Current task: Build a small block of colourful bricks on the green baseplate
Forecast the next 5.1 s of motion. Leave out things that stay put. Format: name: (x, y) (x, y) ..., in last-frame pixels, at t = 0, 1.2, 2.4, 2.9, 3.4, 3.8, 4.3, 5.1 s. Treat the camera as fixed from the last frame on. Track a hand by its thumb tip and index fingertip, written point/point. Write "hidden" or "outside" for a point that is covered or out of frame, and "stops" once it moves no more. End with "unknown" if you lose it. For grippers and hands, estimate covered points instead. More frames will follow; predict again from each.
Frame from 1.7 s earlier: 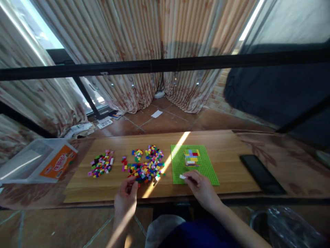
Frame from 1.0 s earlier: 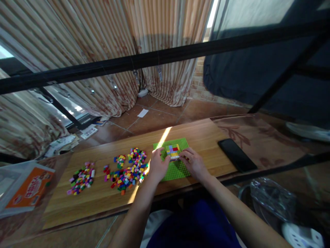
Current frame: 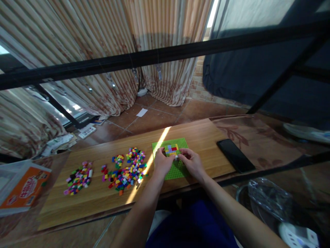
white brick: (177, 156) hidden (183, 160) stops
left hand: (174, 156)/(166, 148) (146, 207)/(146, 203) (115, 166)/(112, 160) (108, 169)/(106, 159) (98, 171)/(101, 163) (118, 206)/(106, 192) (120, 196)/(115, 187) (142, 193)/(143, 184)
right hand: (179, 154)/(179, 151) (165, 155)/(164, 149) (129, 156)/(129, 149) (124, 154)/(121, 154) (120, 167)/(120, 167) (121, 168)/(120, 168) (126, 167)/(121, 166) (145, 194)/(142, 185)

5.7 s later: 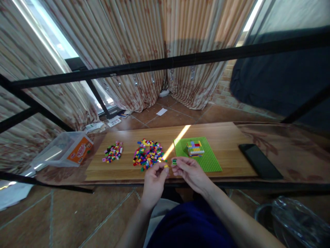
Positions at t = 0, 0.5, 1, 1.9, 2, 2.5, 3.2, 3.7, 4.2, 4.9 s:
small yellow brick: (166, 166) (167, 175) (168, 181) hidden hidden hidden hidden hidden hidden hidden
small green brick: (174, 162) (170, 169) (169, 183) hidden hidden hidden hidden hidden hidden hidden
small blue brick: hidden hidden hidden hidden hidden hidden hidden (141, 147) (177, 171) hidden
left hand: (170, 168)/(170, 168) (165, 173)/(169, 173) (171, 176)/(174, 175) (148, 151)/(148, 145) (149, 149)/(148, 143) (148, 145)/(148, 144) (136, 145)/(138, 141) (143, 150)/(143, 149) (179, 173)/(178, 170) (143, 167)/(141, 166)
right hand: (176, 162)/(173, 162) (170, 173)/(167, 170) (170, 182)/(165, 182) (194, 173)/(189, 174) (193, 174)/(188, 175) (191, 175)/(187, 176) (187, 178)/(184, 179) (183, 178)/(179, 178) (178, 177)/(174, 172) (156, 148)/(154, 150)

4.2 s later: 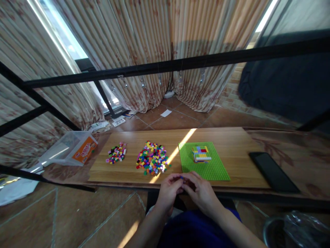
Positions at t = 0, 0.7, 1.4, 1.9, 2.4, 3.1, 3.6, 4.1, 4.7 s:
small yellow brick: hidden hidden hidden hidden (153, 158) hidden hidden (173, 176) hidden
left hand: (185, 180)/(183, 176) (147, 171)/(145, 170) (151, 175)/(151, 172) (143, 163)/(149, 165) (155, 160)/(158, 163) (162, 176)/(164, 182) (164, 175)/(165, 184) (164, 173)/(165, 179) (163, 174)/(167, 174)
right hand: (183, 184)/(178, 178) (160, 151)/(158, 153) (151, 149)/(151, 150) (149, 154)/(149, 154) (155, 159)/(153, 159) (162, 178)/(165, 187) (167, 174)/(170, 184) (172, 171)/(169, 178) (164, 172)/(165, 179)

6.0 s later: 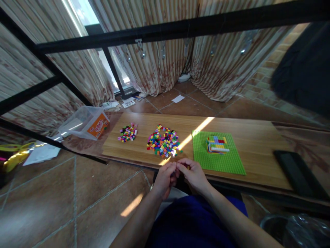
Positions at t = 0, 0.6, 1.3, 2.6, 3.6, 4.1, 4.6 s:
small pink brick: hidden hidden hidden (166, 154) (166, 156) (166, 157) (170, 179)
pale blue brick: hidden hidden hidden (169, 151) (174, 171) (177, 164) (177, 189)
left hand: (178, 163)/(177, 170) (161, 153)/(163, 152) (160, 128)/(161, 130) (170, 156)/(166, 151) (174, 170)/(175, 174) (166, 155)/(166, 157) (168, 179)/(170, 179)
right hand: (176, 164)/(175, 168) (182, 150)/(182, 150) (171, 132)/(168, 134) (171, 153)/(170, 151) (173, 174)/(171, 173) (178, 163)/(177, 162) (176, 186)/(173, 185)

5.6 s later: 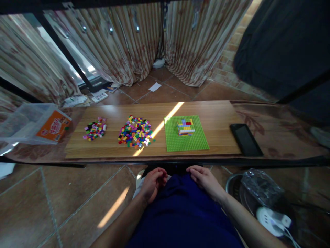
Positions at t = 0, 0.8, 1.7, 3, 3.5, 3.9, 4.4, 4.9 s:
left hand: (164, 174)/(165, 173) (153, 176)/(154, 170) (130, 126)/(134, 125) (126, 122)/(133, 118) (127, 122)/(133, 119) (135, 125)/(138, 124) (131, 124)/(133, 124) (133, 128)/(134, 132)
right hand: (188, 170)/(185, 172) (174, 172)/(172, 176) (155, 150)/(158, 155) (136, 122)/(137, 123) (142, 124)/(140, 124) (140, 123)/(138, 124) (136, 116)/(137, 122) (130, 125)/(135, 132)

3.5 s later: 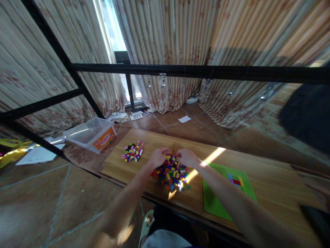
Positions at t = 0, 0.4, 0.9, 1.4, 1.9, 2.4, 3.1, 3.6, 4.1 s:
left hand: (164, 153)/(170, 151) (172, 159)/(174, 158) (172, 159)/(173, 160) (177, 167)/(176, 172) (170, 170)/(169, 169) (178, 175)/(177, 179) (174, 175)/(172, 178) (179, 176)/(178, 182) (170, 166)/(169, 168)
right hand: (178, 160)/(176, 158) (177, 159)/(174, 158) (179, 153)/(177, 158) (176, 164)/(177, 171) (176, 165)/(175, 165) (173, 171)/(174, 177) (176, 166)/(175, 169) (177, 169)/(176, 179) (175, 166)/(174, 166)

